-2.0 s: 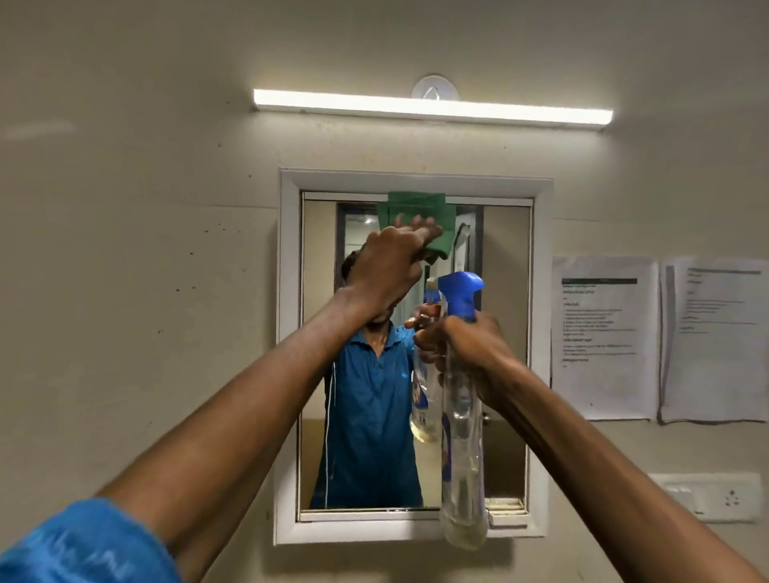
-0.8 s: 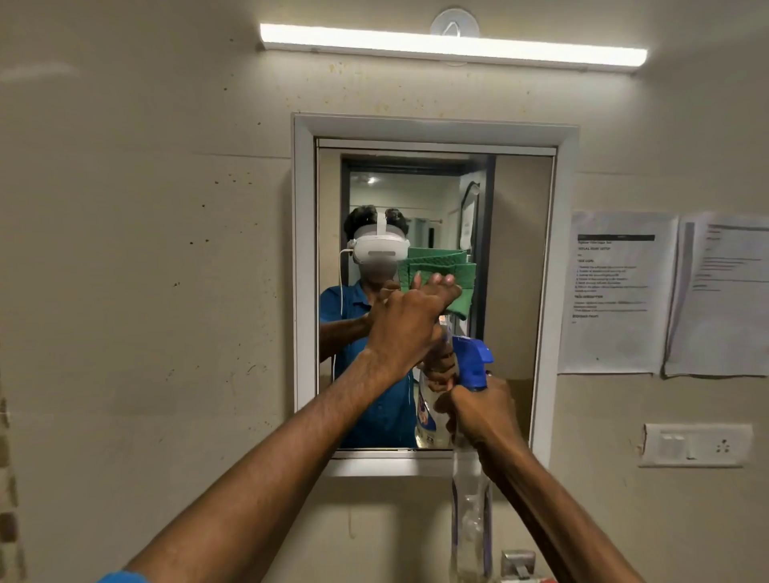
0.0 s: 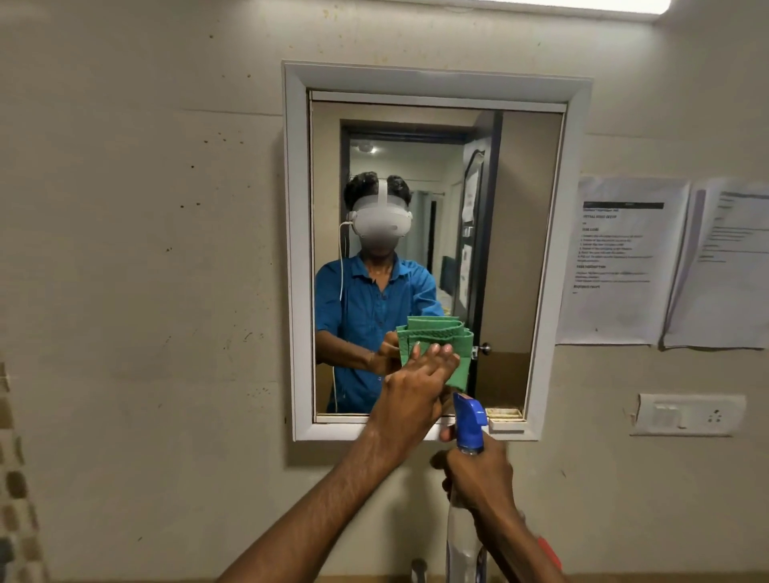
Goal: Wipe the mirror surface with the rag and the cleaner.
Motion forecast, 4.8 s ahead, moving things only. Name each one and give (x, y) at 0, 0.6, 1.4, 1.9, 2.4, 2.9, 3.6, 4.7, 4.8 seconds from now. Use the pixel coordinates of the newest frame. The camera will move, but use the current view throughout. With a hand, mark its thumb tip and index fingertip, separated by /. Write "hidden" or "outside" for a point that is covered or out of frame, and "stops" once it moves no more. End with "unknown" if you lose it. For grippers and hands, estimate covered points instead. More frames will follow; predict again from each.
green rag: (436, 355) (437, 386) (406, 278) (378, 127) (379, 177) (386, 247) (386, 328) (384, 373) (356, 285)
clear spray bottle with blue nozzle: (466, 511) (472, 544) (502, 450) (425, 322) (420, 353) (420, 414) (411, 487) (430, 506) (423, 467)
left hand: (443, 390)/(455, 349) (433, 431)/(457, 387) (394, 286)/(398, 261) (385, 152)/(399, 125) (380, 196)/(400, 173) (388, 276)/(404, 246) (399, 356)/(402, 328) (356, 382)/(375, 349) (333, 298)/(345, 264)
right hand: (440, 461)/(446, 444) (448, 493)/(455, 473) (455, 413)/(463, 396) (383, 251)/(386, 243) (390, 283)/(395, 278) (394, 351)/(395, 348) (387, 440)/(387, 440) (401, 455)/(408, 440) (393, 412)/(399, 398)

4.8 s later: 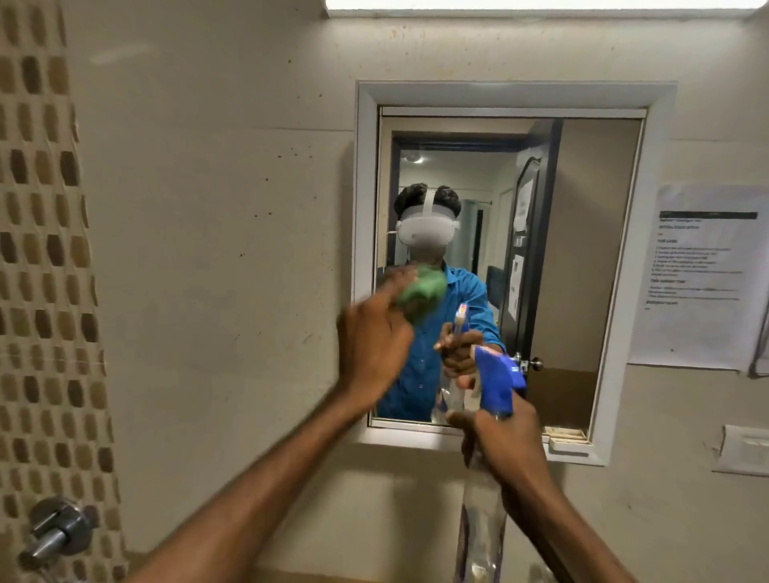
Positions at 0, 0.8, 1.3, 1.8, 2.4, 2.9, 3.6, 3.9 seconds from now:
green rag: (421, 293) (403, 170) (402, 232) (398, 298) (396, 357) (393, 411) (511, 456) (591, 446)
clear spray bottle with blue nozzle: (484, 481) (430, 350) (433, 412) (428, 473) (421, 523) (438, 550) (573, 540) (720, 572)
left hand: (398, 305)/(410, 273) (397, 198)/(420, 168) (401, 266)/(415, 232) (391, 331)/(411, 295) (387, 395)/(410, 358) (377, 449)/(406, 411) (516, 454)/(515, 440) (595, 443)/(594, 432)
right hand: (453, 422)/(459, 408) (401, 286)/(408, 278) (406, 342)/(409, 335) (406, 418)/(404, 419) (399, 486)/(403, 470) (414, 516)/(421, 497) (526, 499)/(539, 471) (647, 525)/(668, 501)

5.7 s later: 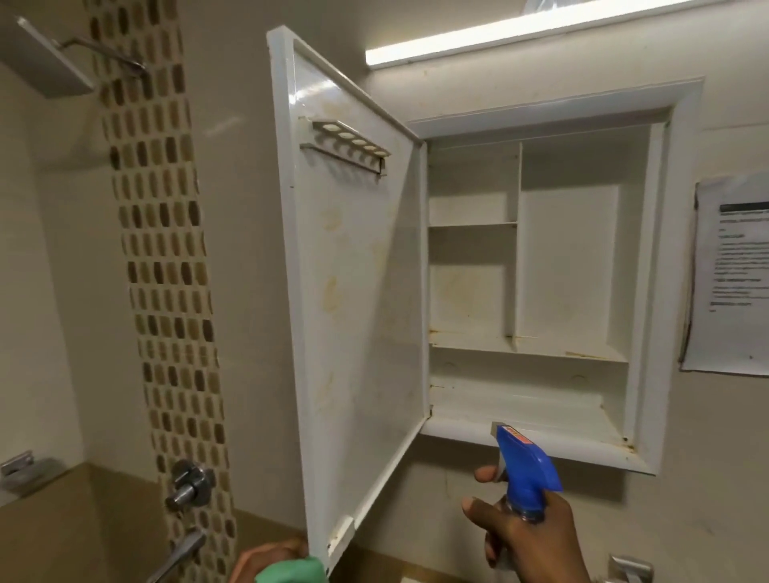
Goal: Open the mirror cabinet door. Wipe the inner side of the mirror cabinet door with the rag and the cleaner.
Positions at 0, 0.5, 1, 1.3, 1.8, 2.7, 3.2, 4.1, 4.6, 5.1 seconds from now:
green rag: hidden hidden hidden outside (244, 82) (250, 102) (292, 107) (383, 135) (417, 138) (421, 161)
clear spray bottle with blue nozzle: hidden hidden (463, 413) (442, 333) (397, 268) (414, 251) (431, 256) (472, 271) (466, 280) (458, 305)

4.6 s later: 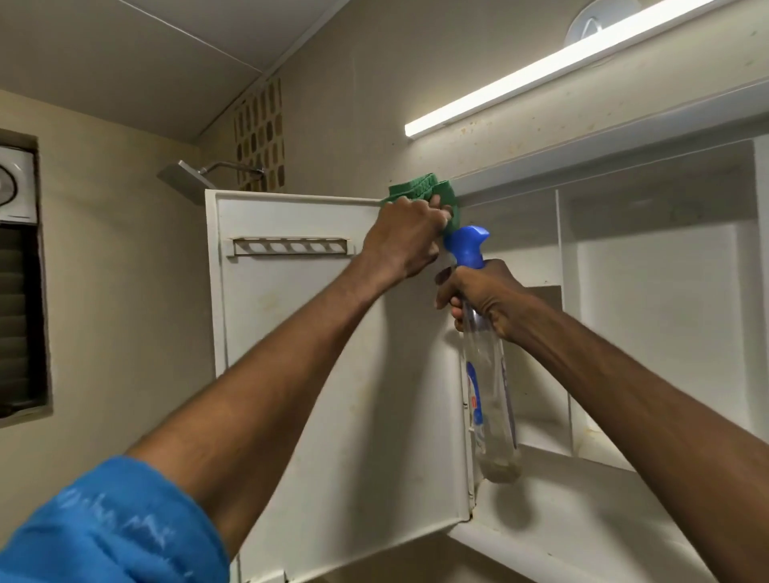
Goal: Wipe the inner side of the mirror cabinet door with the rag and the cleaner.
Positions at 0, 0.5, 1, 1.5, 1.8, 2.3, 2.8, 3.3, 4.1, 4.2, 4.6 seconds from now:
green rag: (424, 202) (432, 224) (435, 265) (436, 291) (437, 311) (442, 381) (449, 456) (448, 512) (383, 231) (383, 235) (381, 275)
clear spray bottle with blue nozzle: (485, 357) (476, 387) (479, 435) (484, 494) (487, 534) outside outside outside (430, 429) (425, 427) (434, 465)
left hand: (431, 221)/(438, 211) (452, 234)/(448, 229) (451, 281)/(454, 266) (443, 309)/(456, 290) (442, 333)/(456, 311) (436, 419)/(457, 386) (449, 520)/(466, 469) (446, 577)/(465, 523) (370, 275)/(394, 244) (372, 278)/(396, 244) (374, 307)/(394, 272)
right hand: (444, 308)/(444, 290) (442, 336)/(451, 319) (441, 378)/(451, 362) (447, 428)/(455, 415) (446, 462)/(452, 446) (451, 532)/(454, 506) outside/(481, 566) outside/(502, 557) (397, 368)/(404, 349) (394, 367)/(403, 351) (395, 401)/(400, 384)

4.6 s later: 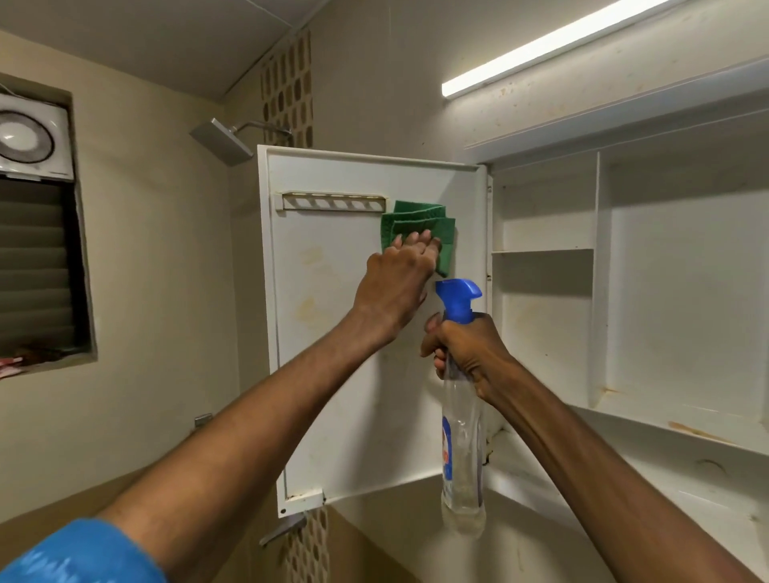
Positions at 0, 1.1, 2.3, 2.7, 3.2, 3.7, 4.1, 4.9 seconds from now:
green rag: (418, 234) (427, 363) (452, 446) (388, 202) (371, 229) (380, 273) (384, 319) (392, 430)
clear spray bottle with blue nozzle: (461, 409) (480, 539) (514, 545) (460, 433) (402, 410) (415, 465) (423, 515) outside
left hand: (410, 265)/(431, 233) (424, 403)/(440, 355) (436, 455)/(444, 450) (383, 246)/(404, 204) (370, 253)/(379, 238) (377, 308)/(385, 288) (378, 351)/(390, 331) (399, 461)/(403, 423)
right hand: (427, 352)/(432, 337) (446, 489)/(447, 476) (479, 513)/(478, 483) (422, 378)/(421, 355) (374, 352)/(382, 337) (385, 399)/(391, 389) (391, 448)/(399, 436) (398, 555)/(401, 540)

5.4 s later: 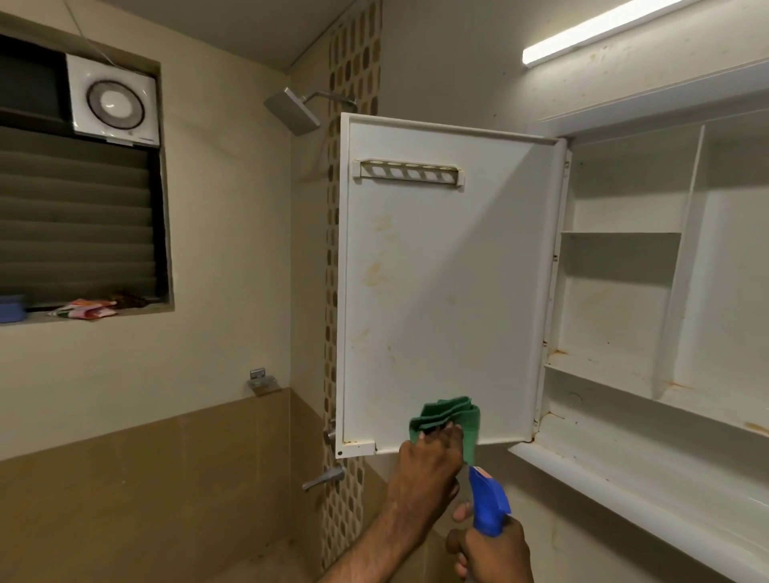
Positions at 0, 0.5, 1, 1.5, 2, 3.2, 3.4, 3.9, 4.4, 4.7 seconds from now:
green rag: (447, 426) (442, 352) (377, 184) (392, 171) (383, 210) (375, 379) (377, 408) (379, 431) (376, 217) (369, 231)
clear spray bottle with blue nozzle: (488, 531) (557, 452) (418, 355) (412, 356) (412, 403) (442, 526) (447, 538) (457, 548) (403, 477) (386, 463)
left hand: (435, 463)/(451, 423) (442, 351)/(447, 339) (365, 217)/(389, 188) (374, 176)/(386, 163) (386, 231)/(399, 215) (368, 425)/(390, 384) (375, 458)/(393, 415) (387, 483)/(399, 456) (366, 239)/(389, 214) (366, 262)/(378, 238)
right hand: (452, 558)/(453, 534) (491, 452)/(507, 414) (378, 289)/(397, 276) (380, 295)/(397, 280) (375, 331)/(387, 319) (403, 485)/(409, 466) (407, 493)/(415, 475) (416, 504)/(424, 482) (355, 406)/(363, 388) (344, 396)/(357, 380)

